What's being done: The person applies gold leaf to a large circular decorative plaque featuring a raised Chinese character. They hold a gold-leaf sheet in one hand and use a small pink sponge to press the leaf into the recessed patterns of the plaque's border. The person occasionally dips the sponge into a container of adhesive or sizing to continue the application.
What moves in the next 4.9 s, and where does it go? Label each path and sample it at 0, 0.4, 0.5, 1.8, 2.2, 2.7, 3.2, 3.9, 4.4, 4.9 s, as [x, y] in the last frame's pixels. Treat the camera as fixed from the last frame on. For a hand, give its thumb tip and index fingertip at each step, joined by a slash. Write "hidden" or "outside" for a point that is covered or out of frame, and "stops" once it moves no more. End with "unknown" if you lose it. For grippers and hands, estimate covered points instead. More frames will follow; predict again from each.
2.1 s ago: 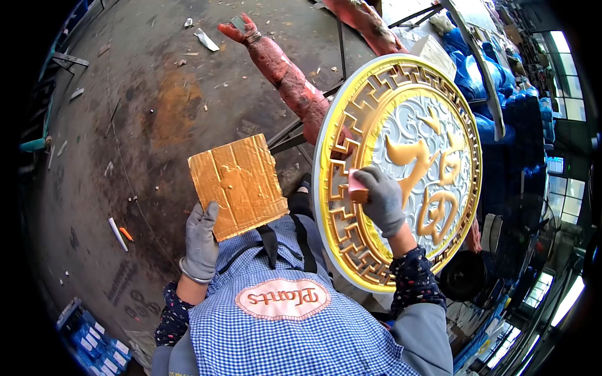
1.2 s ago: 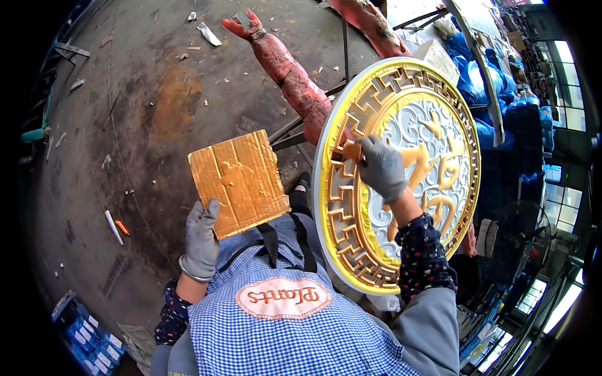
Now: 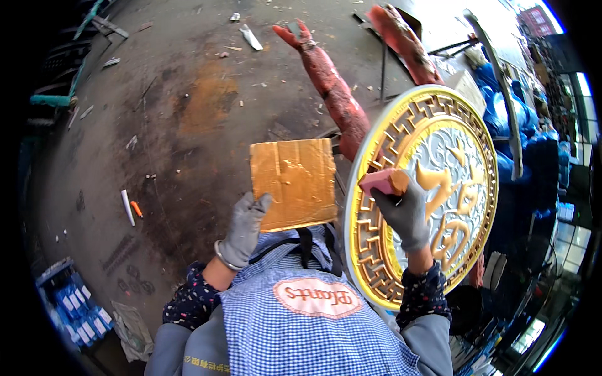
gold-coated cardboard square: [293, 184] [301, 187] [301, 188] [289, 184] [289, 185] [286, 184] [286, 187] [282, 190] stops
pink sponge with gold-stained ends: [384, 182] [330, 178] [313, 195] [391, 163] [386, 169] [385, 182] [378, 180] [386, 185] [387, 183] [390, 188]
left hand: [266, 198]/[276, 191] [276, 200]/[286, 196] [275, 200]/[284, 195] [262, 197]/[271, 191] [262, 197]/[271, 192] [259, 196]/[268, 191] [258, 199]/[267, 192] [253, 203]/[262, 195] [253, 203]/[263, 196] [255, 202]/[264, 201]
right hand: [372, 192]/[380, 176] [322, 190]/[327, 170] [314, 209]/[311, 185] [395, 169]/[400, 161] [390, 180]/[392, 168] [385, 191]/[388, 179] [380, 188]/[381, 175] [381, 197]/[388, 183] [381, 195]/[392, 192] [382, 199]/[393, 193]

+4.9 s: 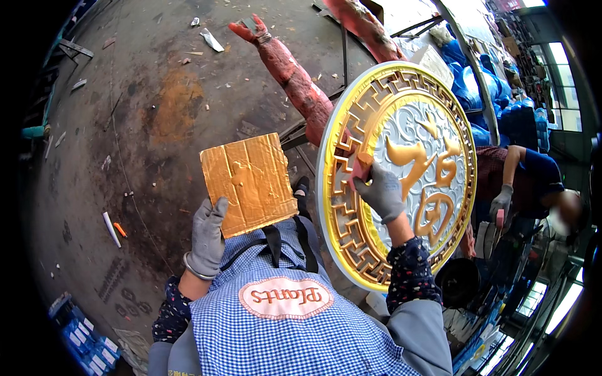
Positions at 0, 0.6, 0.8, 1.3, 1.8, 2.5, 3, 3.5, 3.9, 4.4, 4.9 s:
gold-coated cardboard square: [248, 184] [250, 185] [251, 184] [252, 183] [253, 183] [256, 183] [256, 183] [256, 179] [256, 176] [270, 174] [314, 196]
pink sponge with gold-stained ends: [361, 168] [357, 197] [353, 194] [360, 203] [364, 191] [362, 215] [376, 120] [361, 171] [363, 166] [333, 214] [359, 259]
left hand: [222, 199]/[231, 197] [221, 197]/[233, 194] [223, 198]/[234, 195] [225, 199]/[235, 191] [227, 198]/[236, 191] [231, 196]/[240, 189] [230, 196]/[238, 186] [230, 192]/[239, 184] [230, 190]/[241, 183] [237, 186]/[246, 177] [285, 197]/[295, 191]
right hand: [354, 180]/[365, 173] [360, 202]/[357, 189] [359, 198]/[355, 184] [361, 208]/[359, 196] [365, 196]/[363, 183] [368, 217]/[364, 208] [374, 125]/[379, 116] [361, 179]/[366, 168] [354, 175]/[360, 158] [319, 223]/[332, 206] [341, 268]/[363, 251]

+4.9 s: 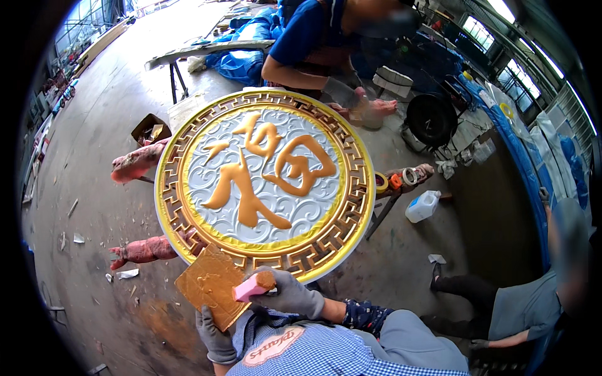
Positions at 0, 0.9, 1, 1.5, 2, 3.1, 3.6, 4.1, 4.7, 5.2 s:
gold-coated cardboard square: [214, 286] [302, 266] [301, 260] [325, 262] [328, 267] [316, 282] [303, 276] [340, 259] [341, 290] [335, 327]
pink sponge with gold-stained ends: [253, 286] [359, 260] [365, 263] [392, 285] [388, 291] [391, 278] [335, 257] [358, 256] [362, 243] [325, 228]
left hand: [202, 307]/[207, 296] [300, 295]/[284, 280] [293, 283]/[278, 268] [315, 270]/[310, 262] [314, 270]/[314, 265] [293, 292]/[297, 283] [291, 295]/[291, 286] [341, 279]/[336, 273] [350, 308]/[340, 303] [350, 344]/[341, 340]
right hand: [252, 303]/[247, 280] [353, 274]/[354, 253] [359, 277]/[362, 256] [381, 298]/[387, 280] [379, 299]/[390, 283] [391, 286]/[387, 269] [334, 268]/[330, 252] [363, 262]/[352, 253] [368, 250]/[358, 245] [328, 233]/[317, 229]

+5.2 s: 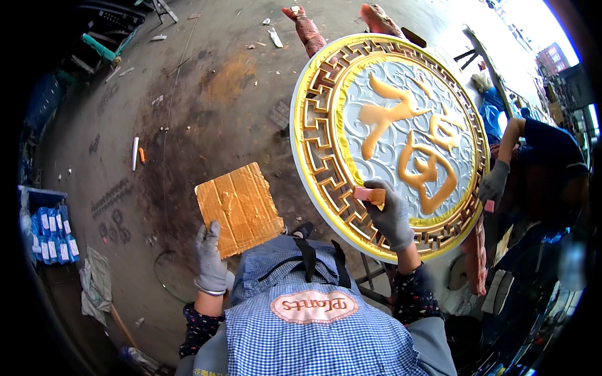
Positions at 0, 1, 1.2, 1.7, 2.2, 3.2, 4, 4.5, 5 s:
gold-coated cardboard square: [239, 210] [238, 246] [240, 251] [246, 252] [244, 253] [238, 251] [239, 248] [254, 236] [253, 244]
pink sponge with gold-stained ends: [369, 196] [347, 155] [345, 159] [356, 168] [351, 179] [339, 149] [359, 153] [372, 192] [361, 187]
left hand: [213, 224]/[221, 216] [233, 274]/[223, 263] [223, 276]/[228, 265] [228, 276]/[232, 266] [231, 279]/[231, 268] [227, 274]/[226, 266] [222, 273]/[226, 260] [234, 259]/[234, 248] [240, 268]/[237, 258]
right hand: [362, 200]/[367, 186] [352, 159]/[344, 148] [350, 163]/[343, 155] [358, 173]/[351, 163] [351, 185]/[345, 175] [340, 157]/[338, 148] [359, 163]/[354, 148] [375, 196]/[368, 186] [364, 186]/[357, 181]

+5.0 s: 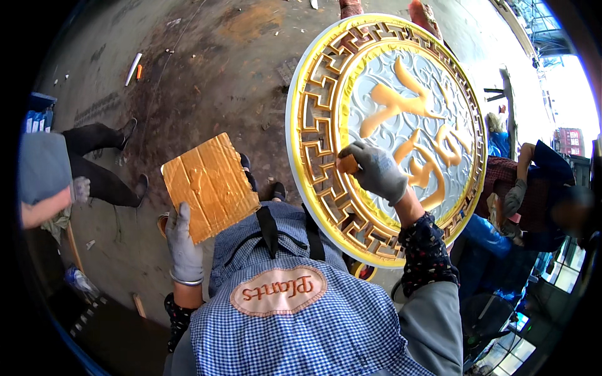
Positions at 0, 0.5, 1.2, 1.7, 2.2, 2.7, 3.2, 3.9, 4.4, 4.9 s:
gold-coated cardboard square: [211, 188] [216, 192] [219, 196] [218, 197] [214, 190] [199, 187] [195, 184] [195, 175] [200, 170] [234, 153]
pink sponge with gold-stained ends: [346, 164] [369, 212] [379, 219] [365, 219] [367, 217] [359, 78] [354, 66] [358, 61] [342, 111] [346, 147]
left hand: [187, 210]/[190, 198] [188, 211]/[194, 200] [206, 224]/[198, 205] [199, 221]/[196, 208] [200, 219]/[190, 198] [174, 210]/[180, 201] [176, 211]/[175, 197] [167, 192]/[179, 187] [170, 186]/[181, 181] [200, 163]/[210, 152]
right hand: [351, 164]/[344, 157] [375, 208]/[364, 201] [388, 219]/[376, 212] [373, 215]/[364, 209] [376, 218]/[367, 209] [356, 84]/[358, 69] [351, 71]/[353, 63] [356, 65]/[356, 55] [340, 121]/[339, 112] [341, 162]/[346, 147]

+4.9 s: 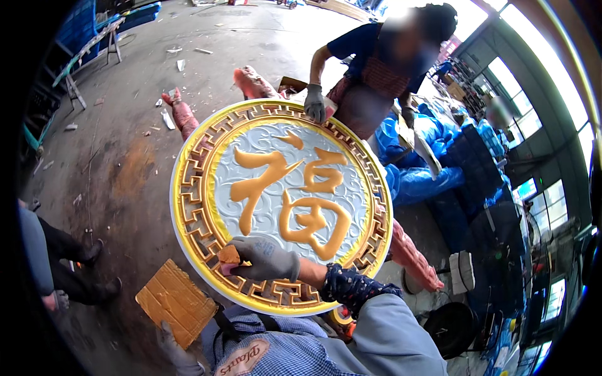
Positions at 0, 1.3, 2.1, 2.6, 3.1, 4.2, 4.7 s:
gold-coated cardboard square: [176, 304] [212, 302] [201, 301] [203, 276] [188, 273] [189, 295] [187, 299]
pink sponge with gold-stained ends: [229, 259] [224, 307] [294, 301] [348, 307] [376, 284] [362, 284] [359, 290]
left hand: [161, 323]/[162, 311] [202, 320]/[200, 312] [183, 318]/[185, 307] [187, 296]/[181, 278] [170, 298]/[168, 281] [185, 325]/[168, 307] [179, 328]/[170, 312]
right hand: [233, 271]/[229, 259] [230, 313]/[216, 303] [292, 313]/[288, 293] [345, 313]/[347, 297] [370, 288]/[376, 278] [364, 287]/[358, 276] [364, 290]/[355, 280]

